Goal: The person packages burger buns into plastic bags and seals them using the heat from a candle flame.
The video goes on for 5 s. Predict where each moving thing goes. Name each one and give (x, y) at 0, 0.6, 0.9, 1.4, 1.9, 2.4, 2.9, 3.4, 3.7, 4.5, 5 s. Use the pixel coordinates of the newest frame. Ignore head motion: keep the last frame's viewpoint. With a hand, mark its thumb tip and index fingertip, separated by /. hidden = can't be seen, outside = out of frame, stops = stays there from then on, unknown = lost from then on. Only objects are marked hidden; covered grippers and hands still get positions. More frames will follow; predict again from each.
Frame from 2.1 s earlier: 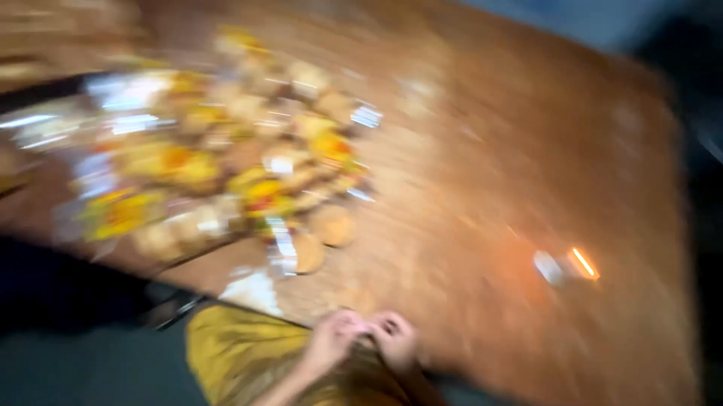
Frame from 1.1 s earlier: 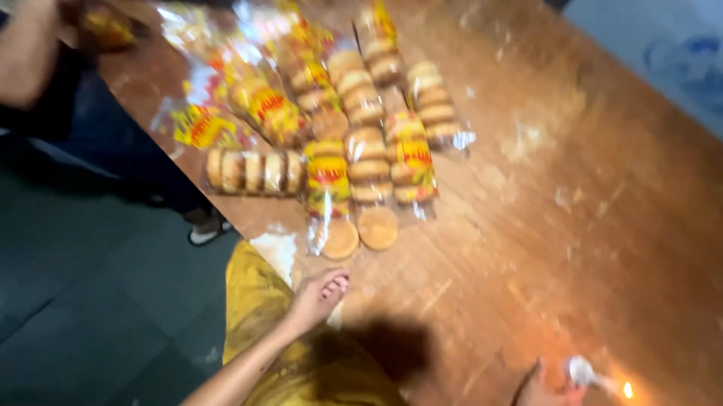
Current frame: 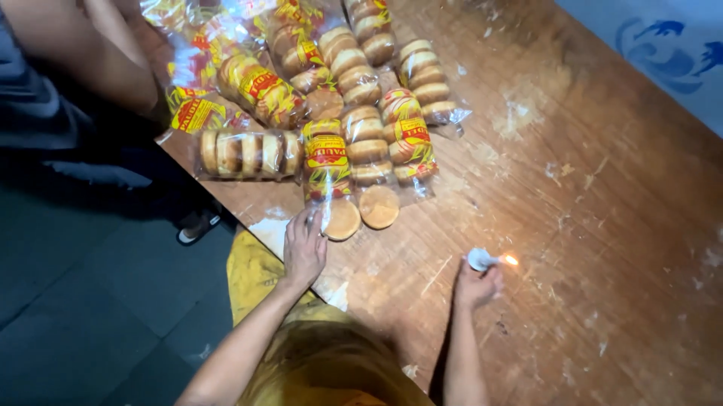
lit white candle on a small metal base: (487, 261) (449, 243) stops
clear plastic bag of buns with yellow and red label: (328, 169) (328, 169) (322, 169) (342, 201) (351, 270) (355, 271) (353, 307) (336, 287) (351, 265) (382, 288) (367, 272)
left hand: (324, 240)/(318, 210) (317, 230)/(318, 216) (313, 225)/(320, 218) (353, 239)/(356, 235) (345, 234)/(350, 231) (346, 247)/(369, 223) (334, 292)/(361, 279) (287, 312)/(334, 282) (316, 306)/(348, 264) (376, 327)/(387, 250) (360, 323)/(379, 314)
right hand: (465, 257)/(496, 260) (370, 280)/(381, 266) (325, 244)/(344, 217) (375, 216)/(377, 212) (340, 282)/(344, 267) (417, 265)/(412, 273) (449, 298)/(438, 304) (413, 263)/(404, 268) (393, 240)/(389, 244) (440, 315)/(431, 262) (360, 313)/(376, 288)

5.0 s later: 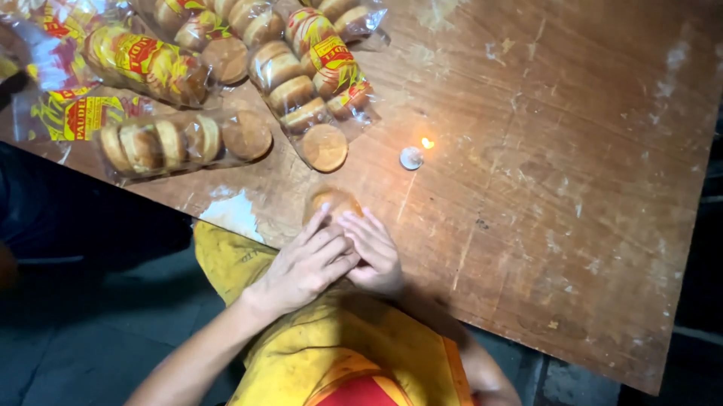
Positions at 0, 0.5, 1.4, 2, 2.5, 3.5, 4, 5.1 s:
clear plastic bag of buns with yellow and red label: (334, 217) (332, 219) (372, 223) (420, 241) (444, 254) (433, 230) stops
left hand: (340, 270)/(355, 254) (335, 250)/(332, 225) (379, 221)/(390, 217) (427, 166)/(421, 128) (423, 166)/(417, 144) (420, 173)/(417, 160) (422, 176)/(419, 169) (430, 180)/(432, 167)
right hand: (340, 259)/(347, 230) (338, 251)/(334, 245) (381, 230)/(382, 215) (469, 224)/(468, 227) (498, 213)/(497, 220) (417, 156)/(420, 139) (414, 155)/(415, 143) (407, 156)/(412, 144)

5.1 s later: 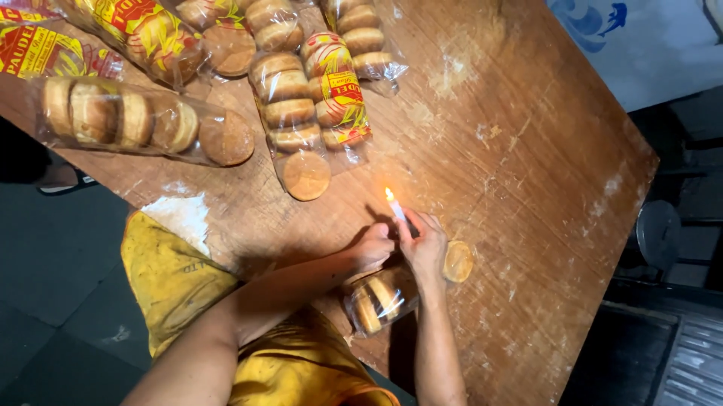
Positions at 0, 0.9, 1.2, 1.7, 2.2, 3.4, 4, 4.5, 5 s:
lit white candle on a small metal base: (398, 213) (403, 213) (398, 214) (400, 219) (399, 220) (394, 228) (368, 218) (362, 215) (367, 220)
left hand: (407, 243)/(412, 231) (404, 241)/(412, 228) (401, 240)/(409, 223) (402, 239)/(407, 219) (399, 238)/(398, 211) (394, 243)/(393, 217) (370, 231)/(363, 204) (362, 228)/(360, 197) (364, 217)/(369, 213)
right hand: (397, 219)/(405, 209) (402, 221)/(415, 203) (407, 230)/(419, 213) (414, 236)/(425, 219) (409, 241)/(419, 223) (409, 226)/(419, 211) (395, 227)/(398, 214) (385, 225)/(386, 215) (377, 223)/(381, 211)

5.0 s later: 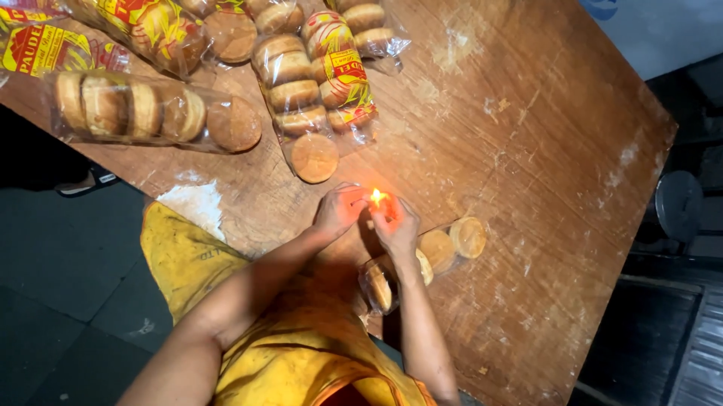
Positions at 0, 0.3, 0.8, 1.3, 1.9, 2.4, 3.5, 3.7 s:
clear plastic bag of buns with yellow and red label: (416, 268) (416, 268) (416, 268) (416, 268) (416, 268) (416, 268) (376, 284) (377, 281)
round burger bun: (468, 237) (468, 237) (468, 237) (468, 237) (468, 237) (475, 239) (444, 258) (434, 265)
left hand: (364, 201)/(369, 197) (363, 203)/(365, 199) (362, 198)/(363, 198) (352, 197)/(363, 186) (356, 194)/(364, 181) (370, 253)/(366, 223) (421, 263)/(419, 258) (420, 248)/(416, 245)
right hand: (378, 206)/(381, 194) (378, 204)/(374, 196) (378, 204)/(376, 204) (373, 202)/(376, 203) (488, 262)/(492, 260) (482, 237)/(484, 233) (440, 272)/(459, 261) (434, 282)/(457, 271)

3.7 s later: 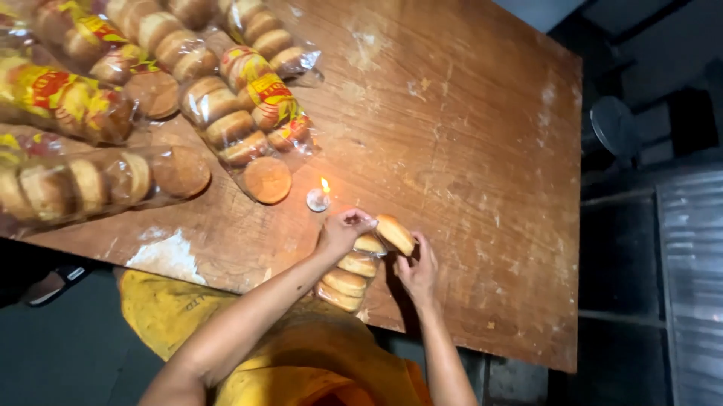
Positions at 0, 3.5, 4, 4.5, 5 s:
clear plastic bag of buns with yellow and red label: (352, 271) hidden (302, 239) (296, 281) (302, 271)

